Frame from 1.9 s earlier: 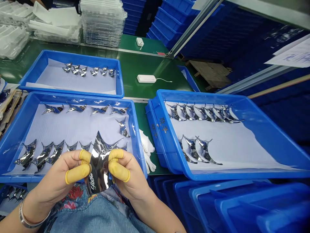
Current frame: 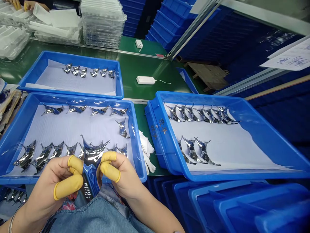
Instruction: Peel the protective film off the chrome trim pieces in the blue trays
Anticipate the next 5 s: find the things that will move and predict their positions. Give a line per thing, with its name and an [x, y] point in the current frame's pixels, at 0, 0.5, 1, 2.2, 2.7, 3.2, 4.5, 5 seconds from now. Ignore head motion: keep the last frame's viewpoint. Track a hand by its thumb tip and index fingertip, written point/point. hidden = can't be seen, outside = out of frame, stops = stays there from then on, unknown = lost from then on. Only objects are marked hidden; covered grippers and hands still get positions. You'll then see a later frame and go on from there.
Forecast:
curved chrome trim piece: [92, 165] [113, 128] stops
curved chrome trim piece: [118, 112] [118, 112] [118, 112] [118, 112] [118, 112] [118, 112] [102, 145] [103, 160]
left hand: [84, 177]/[83, 181] [70, 155]/[74, 148] [29, 155]/[28, 147] [86, 165]/[80, 161] [103, 177]/[99, 171] [119, 188]/[118, 178] [94, 163]/[96, 147] [100, 186]/[99, 180]
right hand: [102, 165]/[98, 169] [108, 131]/[109, 133] [117, 127]/[119, 127] [134, 137]/[131, 135] [134, 138]/[131, 135] [131, 132]/[128, 129] [109, 160]/[106, 161] [109, 192]/[103, 181]

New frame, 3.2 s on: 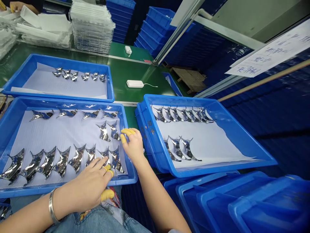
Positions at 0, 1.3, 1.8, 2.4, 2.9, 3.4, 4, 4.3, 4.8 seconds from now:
curved chrome trim piece: [110, 115] [92, 148] [91, 163] [92, 173] [92, 171] [91, 165] [93, 166] [96, 167] [96, 165]
left hand: [110, 190]/[110, 181] [85, 166]/[86, 151] [89, 190]/[89, 183] [84, 174]/[90, 168] [82, 170]/[86, 169] [88, 194]/[87, 181] [88, 210]/[91, 181] [90, 202]/[91, 179] [87, 190]/[88, 185]
right hand: [122, 133]/[119, 131] [97, 163]/[96, 164] [97, 194]/[91, 184] [94, 188]/[89, 184] [92, 184]/[89, 181] [97, 172]/[94, 174] [104, 164]/[102, 166] [105, 160]/[103, 160] [105, 156]/[101, 161]

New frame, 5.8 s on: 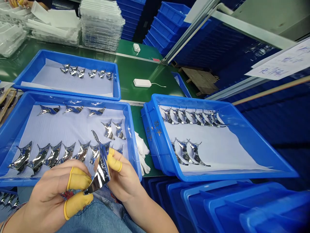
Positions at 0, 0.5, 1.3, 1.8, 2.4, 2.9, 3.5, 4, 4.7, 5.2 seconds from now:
curved chrome trim piece: [101, 168] [98, 170] [96, 168] [91, 173] [94, 166] [87, 164] [100, 129] [93, 129] stops
curved chrome trim piece: [96, 111] [96, 111] [96, 111] [96, 111] [96, 111] [96, 111] [96, 111] [96, 111] [89, 113] [84, 154]
left hand: [90, 192]/[87, 195] [87, 200]/[95, 192] [90, 165]/[96, 162] [88, 170]/[90, 170] [81, 198]/[86, 197] [81, 180]/[80, 176] [80, 158]/[83, 150] [81, 144]/[83, 140] [74, 149]/[75, 138] [82, 183]/[87, 163]
right hand: [109, 157]/[106, 161] [97, 161]/[98, 165] [106, 165]/[105, 166] [99, 168]/[94, 170] [93, 166]/[91, 168] [97, 165]/[94, 166] [96, 132]/[99, 133] [99, 123]/[102, 122] [96, 120]/[93, 121] [91, 181]/[87, 176]

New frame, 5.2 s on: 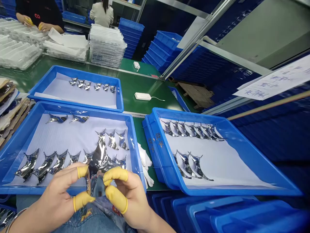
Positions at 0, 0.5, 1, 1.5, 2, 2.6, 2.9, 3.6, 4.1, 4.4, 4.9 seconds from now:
curved chrome trim piece: [97, 162] [101, 170] [103, 178] [103, 188] [104, 172] [107, 173] [107, 173] [108, 177] [101, 178] [99, 181] [102, 179]
left hand: [95, 191]/[101, 171] [93, 201]/[102, 183] [92, 196]/[101, 180] [89, 179]/[98, 173] [92, 193]/[100, 173] [93, 191]/[101, 179] [92, 191]/[98, 186] [92, 197]/[97, 194] [90, 203]/[99, 195] [90, 199]/[104, 196] [89, 179]/[97, 174]
right hand: [106, 188]/[102, 182] [107, 199]/[101, 188] [106, 200]/[101, 194] [100, 193]/[100, 192] [112, 182]/[106, 186] [118, 170]/[113, 170] [118, 169]/[112, 172] [118, 169]/[113, 171] [103, 169]/[101, 171] [92, 174]/[89, 174] [112, 171]/[109, 177]

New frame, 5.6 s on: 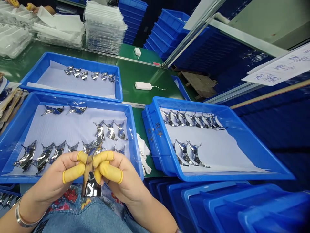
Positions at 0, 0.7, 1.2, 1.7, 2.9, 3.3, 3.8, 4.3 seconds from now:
curved chrome trim piece: [93, 170] [94, 162] [89, 157] [87, 125] [88, 128] stops
curved chrome trim piece: [77, 110] [77, 110] [77, 110] [77, 110] [78, 109] [84, 116] [90, 144] [94, 155]
left hand: [89, 167]/[94, 171] [78, 190]/[87, 184] [78, 176]/[81, 170] [92, 131]/[89, 128] [84, 150]/[80, 150] [82, 141]/[78, 128] [88, 151]/[90, 135] [92, 166]/[92, 146]
right hand: [100, 165]/[95, 166] [94, 162]/[91, 164] [98, 161]/[94, 162] [111, 145]/[108, 142] [79, 113]/[81, 110] [94, 122]/[89, 122] [95, 153]/[88, 152] [97, 162]/[94, 171]

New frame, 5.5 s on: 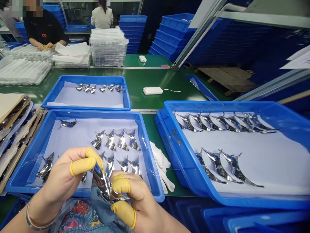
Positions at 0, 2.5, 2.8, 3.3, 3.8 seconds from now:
curved chrome trim piece: [103, 184] [120, 182] [121, 182] [118, 185] [117, 188]
right hand: [112, 200]/[116, 205] [125, 195]/[129, 202] [125, 196]/[131, 205] [122, 199]/[129, 210] [121, 202]/[125, 212]

